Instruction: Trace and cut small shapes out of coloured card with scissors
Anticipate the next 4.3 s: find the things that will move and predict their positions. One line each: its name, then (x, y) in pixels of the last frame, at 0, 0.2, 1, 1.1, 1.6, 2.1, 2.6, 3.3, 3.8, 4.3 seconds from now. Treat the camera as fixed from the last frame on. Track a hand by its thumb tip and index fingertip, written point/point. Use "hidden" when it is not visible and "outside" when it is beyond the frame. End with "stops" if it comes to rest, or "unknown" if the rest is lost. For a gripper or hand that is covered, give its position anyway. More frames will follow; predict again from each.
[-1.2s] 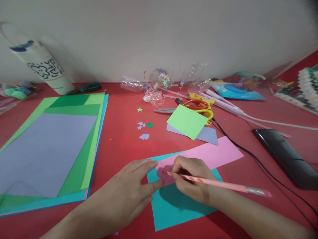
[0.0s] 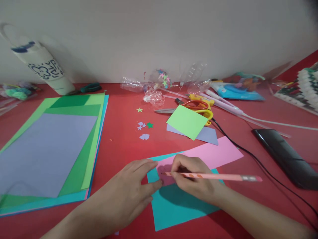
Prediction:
pink pencil: (212, 176) (215, 172) (205, 194) (209, 197) (220, 217) (159, 188) (164, 186) (165, 179) stops
long pink card strip: (206, 157) (206, 157) (216, 163) (219, 165) (216, 168) (175, 121) (191, 145) (163, 113) (168, 117) (137, 94)
scissors with yellow and red handles: (191, 108) (191, 108) (191, 108) (191, 108) (191, 108) (191, 108) (191, 108) (191, 108) (189, 117) (198, 163)
small light green card: (187, 121) (187, 121) (187, 121) (187, 121) (187, 121) (187, 121) (187, 121) (184, 129) (200, 145) (200, 145)
left hand: (148, 192)/(163, 183) (148, 192)/(161, 183) (149, 185)/(159, 177) (149, 183)/(159, 176) (155, 175)/(151, 175) (132, 149)/(124, 150) (143, 158)/(139, 158) (128, 148)/(121, 147) (130, 148)/(123, 150) (115, 137)/(111, 137)
right hand: (177, 172)/(178, 177) (180, 153)/(176, 154) (178, 169)/(169, 163) (176, 167)/(168, 164) (172, 162)/(166, 163) (174, 164)/(172, 165) (176, 159)/(171, 157) (184, 126)/(183, 118) (186, 109)/(186, 103) (197, 172)/(200, 167)

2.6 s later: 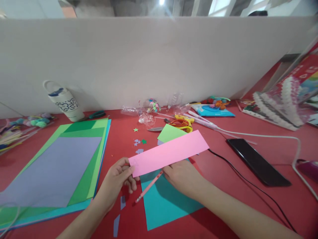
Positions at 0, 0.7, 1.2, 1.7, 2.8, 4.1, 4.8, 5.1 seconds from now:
pink pencil: (152, 185) (152, 177) stops
long pink card strip: (169, 153) (150, 132) (153, 134) (133, 121) (168, 122) (164, 135) (165, 141) (165, 141)
scissors with yellow and red handles: (174, 125) (174, 125) (174, 132) (170, 167) (156, 170) (158, 165) (166, 142) (163, 149)
small light green card: (170, 134) (166, 143) (171, 158) stops
small pink card piece with traced shape: hidden hidden hidden hidden hidden (143, 154) (157, 169) (150, 157)
left hand: (137, 166)/(135, 168) (126, 159)/(121, 159) (128, 159)/(122, 162) (117, 150)/(114, 151) (138, 150)/(137, 153) (146, 154)/(144, 157) (164, 172)/(161, 172) (152, 160)/(148, 167)
right hand: (167, 169)/(163, 168) (172, 141)/(170, 135) (172, 127)/(172, 122) (179, 176)/(183, 172) (164, 183)/(171, 193) (170, 168)/(172, 186) (160, 162)/(171, 163) (163, 166)/(174, 172)

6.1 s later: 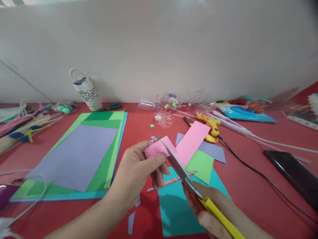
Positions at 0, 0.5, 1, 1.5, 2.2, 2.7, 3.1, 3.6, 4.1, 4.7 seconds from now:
scissors with yellow and red handles: (197, 193) (197, 193) (197, 193) (196, 193) (196, 192) (196, 192) (195, 191) (211, 167) (213, 169) (201, 189)
small pink card piece with traced shape: (160, 149) (160, 149) (160, 149) (159, 149) (160, 148) (159, 148) (158, 146) (177, 169) (188, 174) (163, 138)
left hand: (167, 155)/(164, 160) (168, 154)/(166, 159) (166, 153)/(165, 160) (167, 152)/(164, 161) (167, 153)/(164, 161) (167, 153)/(164, 161) (165, 151)/(162, 158) (179, 172)/(177, 174) (188, 183)/(185, 187) (161, 148)/(159, 154)
right hand: (194, 213)/(191, 214) (188, 213)/(188, 213) (182, 211)/(189, 211) (189, 202)/(197, 209) (184, 202)/(193, 208) (188, 201)/(197, 208) (184, 212)/(189, 211) (196, 177)/(209, 201) (192, 181)/(206, 204) (203, 207)/(199, 205)

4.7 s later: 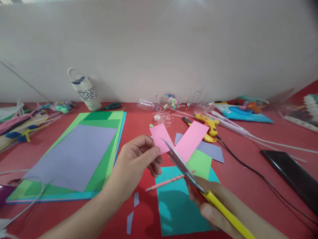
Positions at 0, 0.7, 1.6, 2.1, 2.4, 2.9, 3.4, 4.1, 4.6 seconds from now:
scissors with yellow and red handles: (200, 188) (198, 189) (197, 190) (197, 190) (197, 190) (197, 190) (202, 165) (203, 165) (207, 162)
small pink card piece with traced shape: (161, 138) (163, 139) (163, 139) (163, 139) (163, 139) (162, 139) (169, 148) (177, 169) (179, 179)
left hand: (160, 148)/(157, 154) (163, 150)/(162, 156) (162, 150)/(159, 157) (162, 151)/(158, 157) (161, 150)/(158, 157) (162, 151)/(158, 158) (170, 157)/(166, 164) (181, 173)/(180, 176) (183, 182)/(181, 183)
right hand: (201, 206)/(198, 204) (198, 207)/(199, 215) (194, 202)/(196, 211) (194, 202)/(198, 212) (194, 202)/(199, 212) (193, 203)/(198, 209) (186, 175)/(195, 193) (184, 178)/(194, 195) (190, 174)/(199, 191)

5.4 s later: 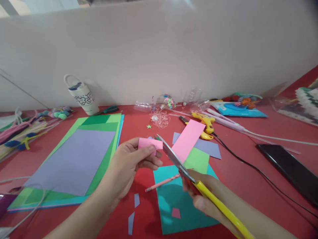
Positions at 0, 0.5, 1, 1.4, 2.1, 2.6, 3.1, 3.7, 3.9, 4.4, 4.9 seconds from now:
scissors with yellow and red handles: (190, 178) (191, 181) (191, 182) (190, 182) (189, 183) (188, 184) (188, 183) (191, 174) (192, 170) (214, 164) (190, 185)
small pink card piece with traced shape: (151, 145) (151, 145) (153, 145) (153, 145) (152, 145) (152, 145) (152, 145) (148, 137) (166, 154) (189, 173) (155, 132)
left hand: (157, 145)/(158, 149) (156, 150)/(158, 151) (159, 150)/(161, 152) (159, 151)/(161, 155) (160, 150)/(160, 156) (159, 150)/(160, 157) (159, 150)/(160, 157) (151, 143)/(148, 149) (165, 158)/(161, 163) (192, 187)/(183, 193) (153, 145)/(150, 154)
right hand: (183, 199)/(186, 195) (186, 202)/(187, 199) (182, 199)/(187, 199) (179, 198)/(186, 197) (183, 196)/(193, 201) stops

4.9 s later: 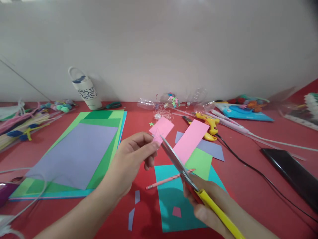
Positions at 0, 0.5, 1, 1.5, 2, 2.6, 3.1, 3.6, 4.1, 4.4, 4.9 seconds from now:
scissors with yellow and red handles: (193, 185) (196, 188) (196, 188) (195, 188) (195, 188) (195, 188) (195, 188) (197, 169) (228, 160) (251, 149) (211, 159)
small pink card piece with traced shape: (161, 129) (169, 136) (170, 137) (169, 137) (169, 137) (168, 136) (167, 136) (168, 140) (193, 175) (213, 158) (190, 179)
pink card scrap: hidden hidden hidden hidden hidden hidden hidden hidden hidden (184, 189) (174, 207)
left hand: (159, 142)/(155, 151) (163, 149)/(158, 158) (163, 150)/(158, 159) (161, 150)/(156, 160) (161, 150)/(155, 159) (161, 150)/(156, 159) (161, 150)/(155, 158) (165, 153)/(158, 158) (185, 184)/(177, 189) (187, 188)/(176, 193) (178, 189)/(180, 187)
right hand: (182, 210)/(185, 201) (198, 203)/(194, 205) (193, 201)/(198, 209) (192, 197)/(197, 207) (192, 198)/(197, 208) (189, 195)/(195, 207) (191, 194)/(196, 208) (193, 180)/(198, 200) (198, 170)/(210, 190) (214, 155)/(231, 181) (194, 172)/(214, 196)

